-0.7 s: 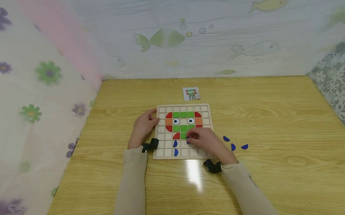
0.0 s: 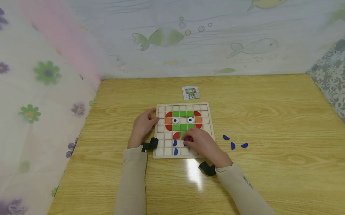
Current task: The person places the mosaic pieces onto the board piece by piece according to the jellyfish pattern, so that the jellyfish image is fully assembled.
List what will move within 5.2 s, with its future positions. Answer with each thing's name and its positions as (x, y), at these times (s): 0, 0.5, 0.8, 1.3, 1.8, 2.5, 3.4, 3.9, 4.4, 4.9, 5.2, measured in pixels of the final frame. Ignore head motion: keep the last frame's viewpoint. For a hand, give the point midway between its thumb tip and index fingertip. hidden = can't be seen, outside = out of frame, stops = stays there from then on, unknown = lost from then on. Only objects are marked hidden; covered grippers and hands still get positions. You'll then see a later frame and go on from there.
blue semicircle mosaic piece: (226, 137) (226, 137) (226, 137) (226, 137) (226, 137) (225, 136) (224, 133) (209, 132) (196, 138) (186, 149) (185, 152)
right hand: (181, 141) (187, 137) (195, 136) (212, 132) (221, 136) (221, 138) (222, 133) (206, 134) (193, 140) (183, 147) (182, 149)

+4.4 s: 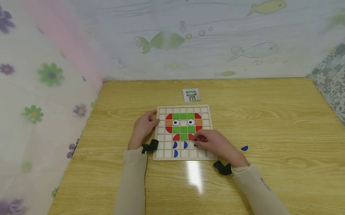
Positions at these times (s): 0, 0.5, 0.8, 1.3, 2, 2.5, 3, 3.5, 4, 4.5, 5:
blue semicircle mosaic piece: (196, 140) (186, 151) stops
blue semicircle mosaic piece: (245, 148) (245, 148) (245, 148) (245, 148) (245, 148) (245, 148) (243, 148) (244, 144) (242, 141) (237, 142) (228, 138)
right hand: (193, 142) (183, 149) (182, 151) (188, 144) (212, 135) (226, 137) (237, 146) (239, 144) (239, 141) (234, 140) (223, 135)

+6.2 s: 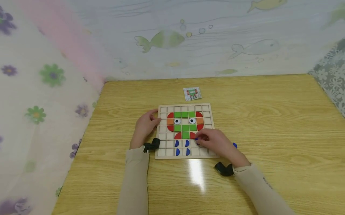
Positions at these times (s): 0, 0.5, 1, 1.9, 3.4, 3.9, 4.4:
blue semicircle mosaic piece: (235, 145) (235, 145) (235, 145) hidden (234, 139) (227, 140) (213, 140)
right hand: (194, 140) (193, 142) (192, 143) (208, 136) (230, 142) (223, 141) (209, 141)

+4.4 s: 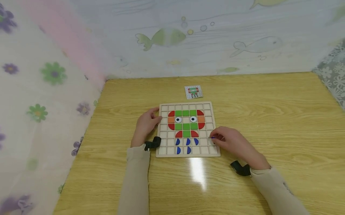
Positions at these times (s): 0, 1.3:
blue semicircle mosaic piece: (213, 139) (197, 150)
right hand: (209, 139) (194, 147)

